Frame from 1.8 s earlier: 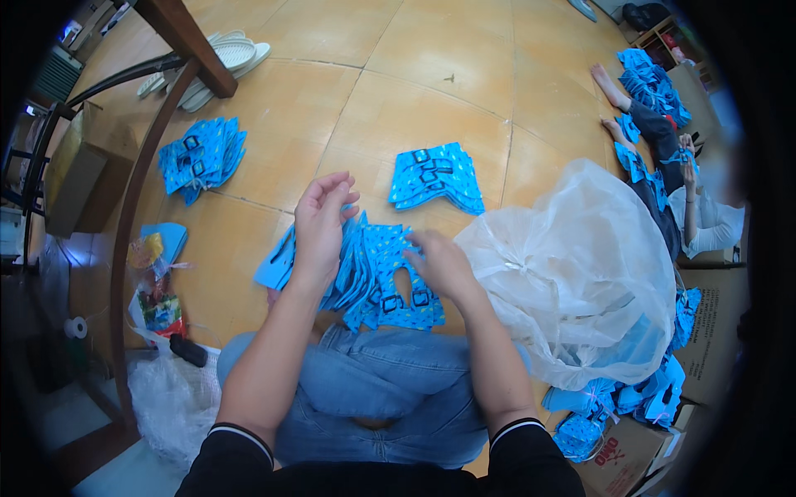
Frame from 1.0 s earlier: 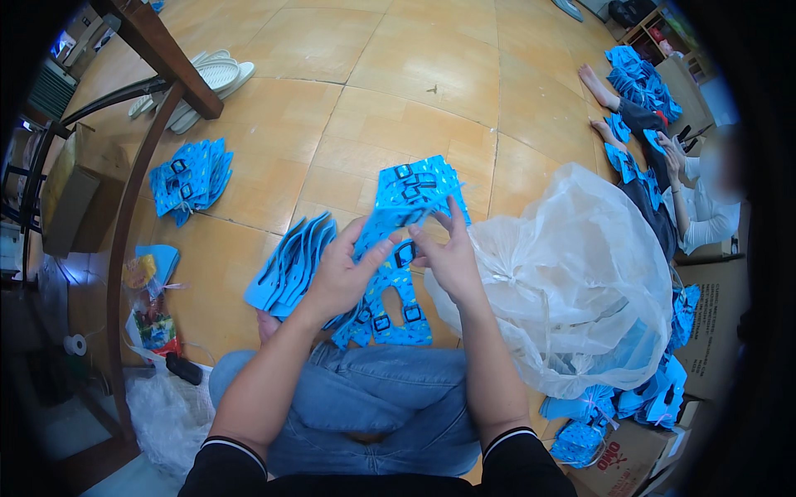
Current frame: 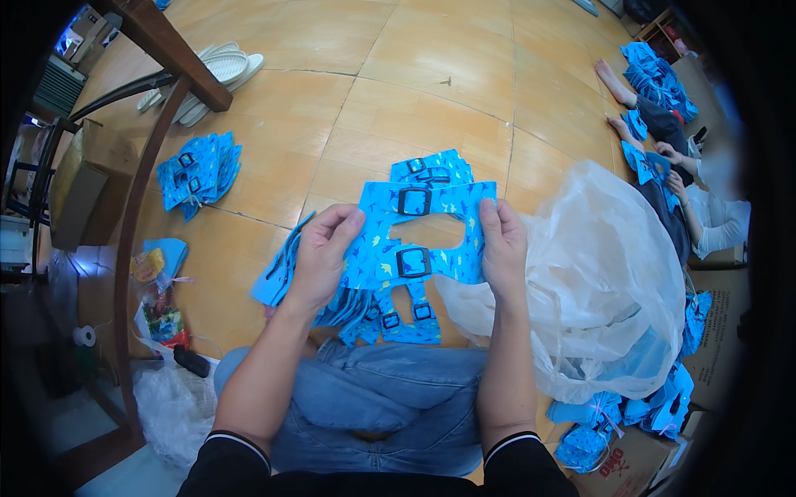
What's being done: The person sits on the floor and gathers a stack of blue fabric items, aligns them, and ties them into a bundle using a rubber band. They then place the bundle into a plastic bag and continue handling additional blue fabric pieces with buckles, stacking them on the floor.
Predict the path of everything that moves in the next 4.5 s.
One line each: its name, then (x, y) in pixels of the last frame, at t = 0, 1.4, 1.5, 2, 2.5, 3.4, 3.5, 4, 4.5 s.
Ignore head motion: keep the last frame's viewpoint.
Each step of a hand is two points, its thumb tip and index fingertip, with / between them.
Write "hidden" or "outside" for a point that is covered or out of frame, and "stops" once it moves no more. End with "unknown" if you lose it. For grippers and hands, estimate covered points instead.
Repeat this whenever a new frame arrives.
blue patterned fabric piece with buckles: (420, 234) (384, 223) (382, 224) (402, 222) (400, 259) (407, 233) (392, 255) (410, 209) (413, 213)
left hand: (358, 216)/(368, 216) (391, 240)/(389, 217) (394, 242)/(390, 219) (407, 264)/(406, 236) (390, 247)/(398, 249) (363, 234)/(370, 223) (364, 236)/(372, 225) (363, 222)/(364, 213) (363, 220)/(363, 207)
right hand: (485, 200)/(471, 213) (421, 224)/(407, 210) (429, 218)/(405, 208) (403, 239)/(421, 197) (404, 236)/(400, 232) (436, 228)/(456, 190) (432, 232)/(456, 189) (465, 213)/(475, 202) (473, 212)/(486, 201)

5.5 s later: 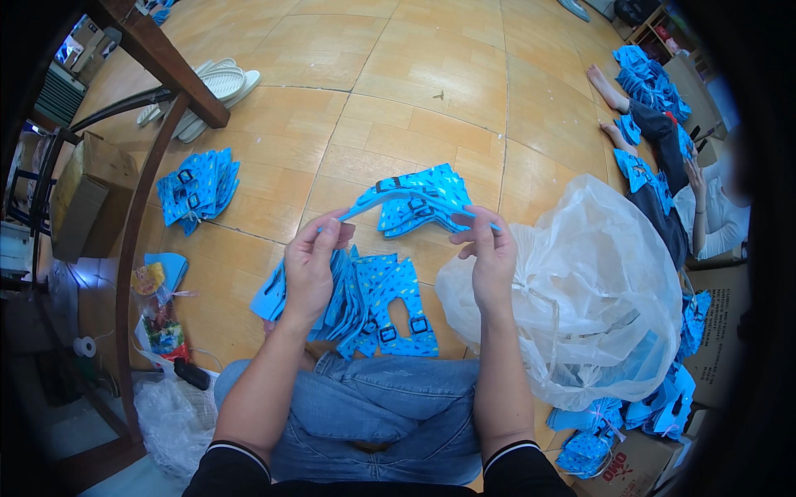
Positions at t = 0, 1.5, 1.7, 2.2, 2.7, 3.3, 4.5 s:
blue patterned fabric piece with buckles: (404, 195) (426, 198) stops
blue patterned fabric piece with buckles: (398, 307) (394, 305) (414, 318) (410, 219) (405, 215) (404, 218) (399, 225)
left hand: (331, 221)/(345, 212) (343, 221)/(350, 213) (354, 228)/(360, 220) (360, 235)/(375, 219) (367, 244)/(366, 222) (352, 259)/(358, 223) (353, 237)/(353, 222)
right hand: (477, 216)/(467, 204) (406, 295)/(401, 260) (426, 300)/(418, 260) (458, 219)/(468, 212) (458, 219)/(470, 204) (459, 220)/(467, 201) (462, 226)/(473, 204)

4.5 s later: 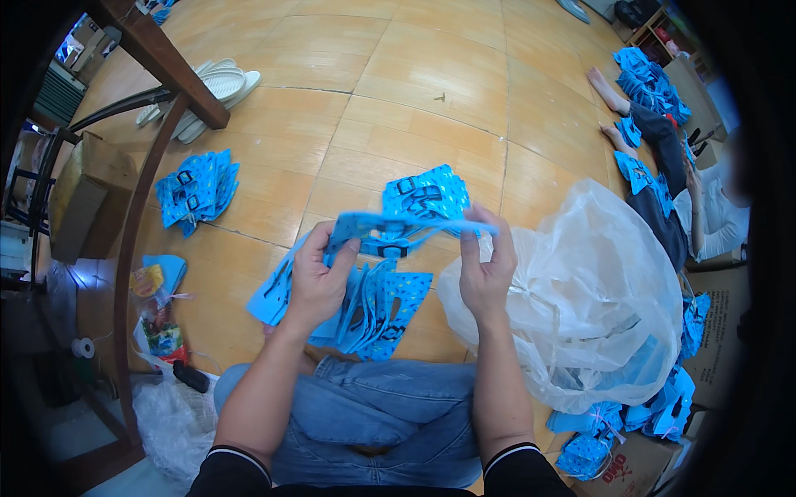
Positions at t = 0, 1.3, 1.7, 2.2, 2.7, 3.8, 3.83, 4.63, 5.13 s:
blue patterned fabric piece with buckles: (404, 231) (408, 206) (391, 200) (387, 242) (383, 247) (384, 274) (384, 274) (388, 266) (405, 225)
left hand: (355, 241)/(355, 225) (326, 224)/(348, 209) (369, 251)/(366, 216) (395, 267)/(404, 250) (390, 267)/(400, 245) (386, 275)/(384, 269) (388, 275)/(387, 270) (339, 245)/(368, 230) (352, 237)/(355, 222)
right hand: (464, 230)/(475, 207) (472, 226)/(452, 210) (421, 249)/(446, 206) (428, 237)/(411, 237) (417, 249)/(411, 231) (399, 270)/(396, 257) (400, 269)/(398, 258) (446, 232)/(444, 208) (455, 223)/(462, 208)

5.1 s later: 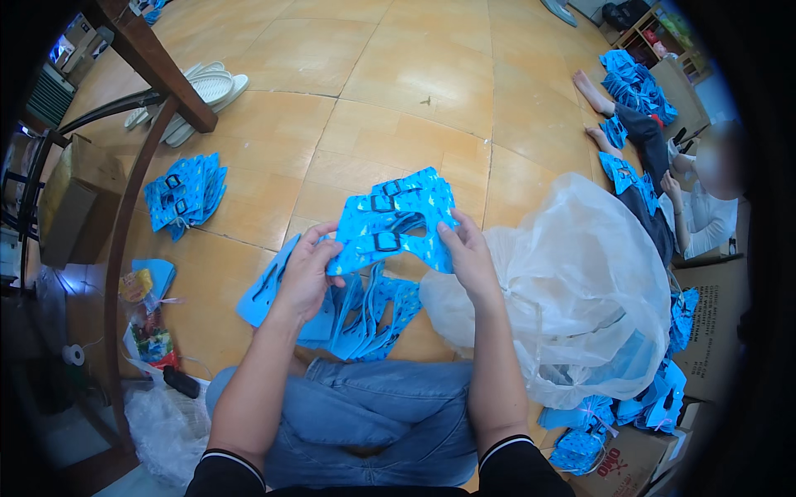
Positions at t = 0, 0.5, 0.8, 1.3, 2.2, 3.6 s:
blue patterned fabric piece with buckles: (392, 227) (396, 201) (406, 198) stops
blue patterned fabric piece with buckles: (394, 312) (394, 312) (394, 312) (395, 300) (396, 227) (370, 237)
left hand: (339, 239)/(342, 225) (346, 238)/(344, 222) (390, 275)/(383, 260) (397, 349)/(404, 303) (348, 238)/(340, 219) (373, 260)/(384, 242)
right hand: (440, 225)/(448, 210) (461, 215)/(454, 200) (467, 223)/(467, 215) (471, 216)/(485, 210) (446, 223)/(451, 200) (397, 251)/(399, 231)

